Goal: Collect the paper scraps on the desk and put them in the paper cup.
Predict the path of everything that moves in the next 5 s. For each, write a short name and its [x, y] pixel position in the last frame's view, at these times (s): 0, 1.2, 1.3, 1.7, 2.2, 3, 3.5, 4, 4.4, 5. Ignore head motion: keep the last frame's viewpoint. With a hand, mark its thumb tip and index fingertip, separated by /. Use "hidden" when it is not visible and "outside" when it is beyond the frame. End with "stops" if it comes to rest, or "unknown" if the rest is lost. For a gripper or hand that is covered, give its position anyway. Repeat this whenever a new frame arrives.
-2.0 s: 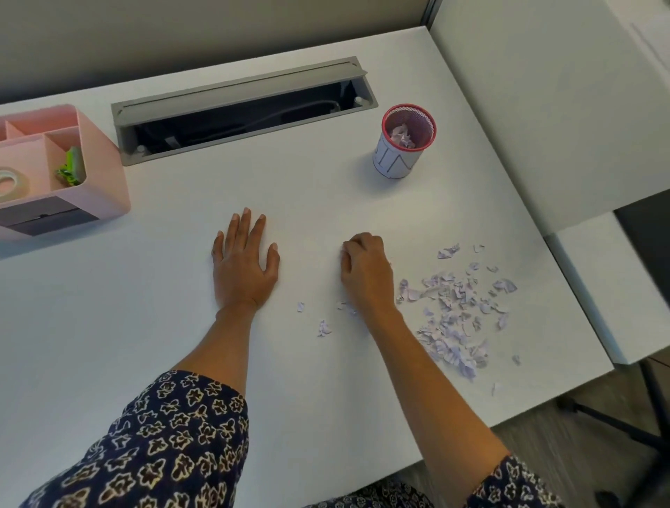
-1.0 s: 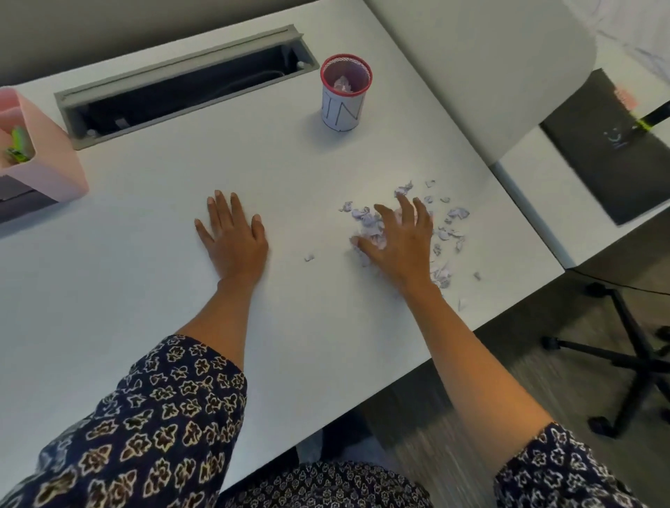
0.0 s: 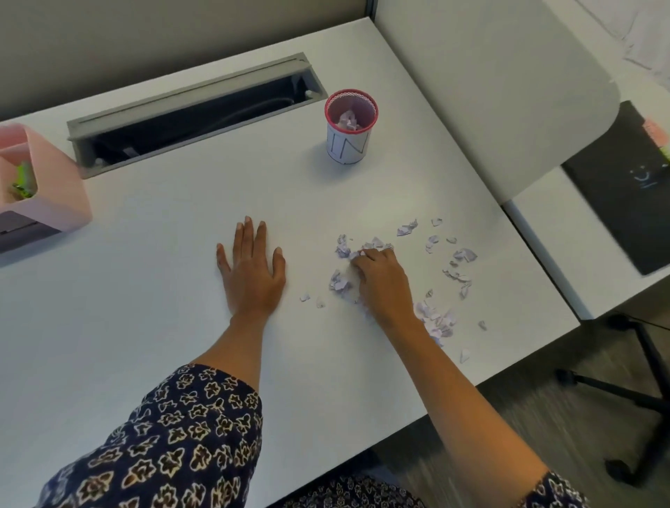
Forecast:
bunch of paper scraps: [373, 252] [348, 116] [348, 120] [348, 120] [348, 120] [348, 120] [348, 120] [348, 120] hidden hidden
bunch of paper scraps: hidden [373, 247] [373, 247] [373, 247] [373, 247] [352, 284] [367, 268] [375, 163] [346, 111] [349, 119]
right hand: [365, 270]/[356, 262] [341, 89]/[345, 86] [357, 79]/[353, 79] [443, 184]/[441, 185] [395, 223]/[403, 212] [353, 304]/[336, 285] [362, 265]/[358, 255] [366, 146]/[363, 136] [345, 92]/[341, 82] [388, 144]/[380, 137]

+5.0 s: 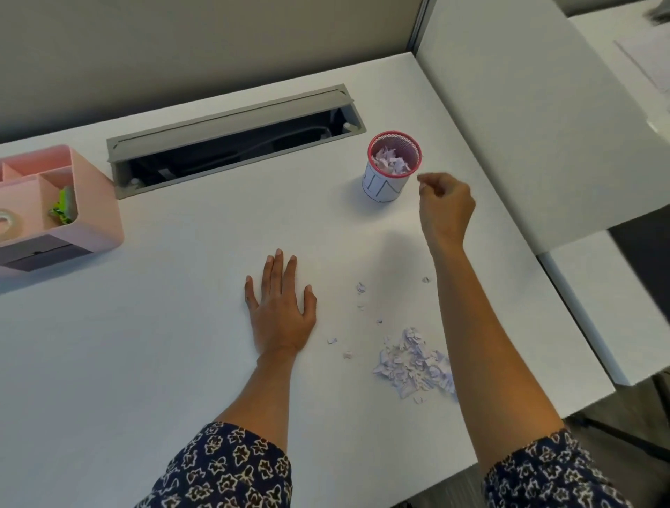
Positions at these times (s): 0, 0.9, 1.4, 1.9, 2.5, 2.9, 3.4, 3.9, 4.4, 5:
bunch of paper scraps: [415, 367] [415, 367] [415, 367] [407, 365] [387, 305] [393, 287] [410, 224] [388, 156] [394, 155] [394, 155]
right hand: [432, 193]/[423, 184] [333, 346]/[334, 323] [425, 371]/[461, 348] [369, 379]/[428, 343] [386, 326]/[377, 294] [397, 301]/[383, 283] [410, 219]/[407, 212] [381, 145]/[390, 136] [427, 139]/[411, 129] [468, 275]/[459, 269]

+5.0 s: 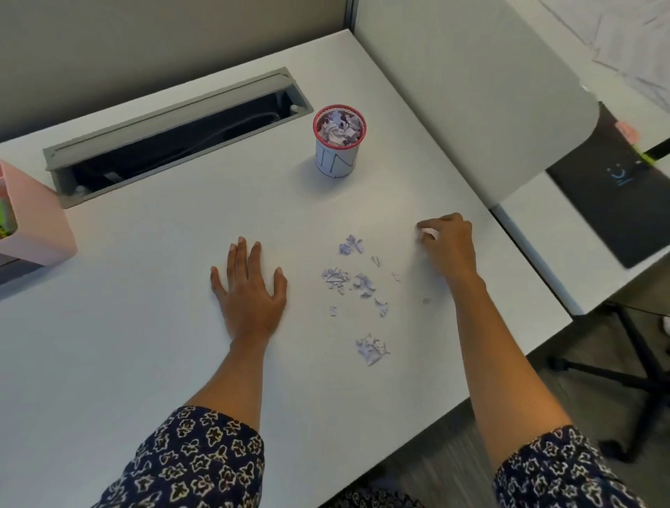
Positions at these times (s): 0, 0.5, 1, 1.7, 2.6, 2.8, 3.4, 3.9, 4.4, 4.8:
bunch of paper scraps: [351, 279] [351, 279] [351, 279] [354, 273] [348, 261] [357, 253] [329, 130] [335, 133] stops
right hand: [427, 236]/[419, 231] [407, 295]/[409, 280] [370, 342]/[404, 304] [323, 293]/[369, 248] [359, 270]/[344, 262] [359, 246]/[347, 237] [327, 124]/[337, 110] [328, 122]/[328, 115] [383, 175]/[382, 176] [317, 254]/[325, 231]

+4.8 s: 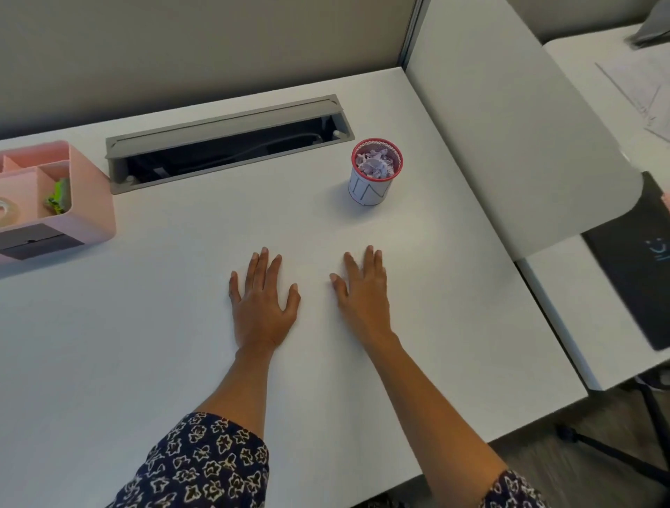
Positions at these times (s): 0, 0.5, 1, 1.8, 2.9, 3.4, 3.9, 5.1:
bunch of paper scraps: [361, 318] [361, 314] [377, 324] [384, 178] [376, 164] [376, 164] [376, 164] hidden
bunch of paper scraps: hidden hidden hidden [391, 335] [391, 335] [392, 331] [352, 310] [373, 149]
right hand: [335, 277]/[346, 256] [346, 332]/[348, 307] [394, 348]/[371, 326] [386, 177]/[387, 168] [431, 291]/[427, 280] [382, 330]/[415, 316] [363, 350]/[349, 315] [376, 138]/[380, 137]

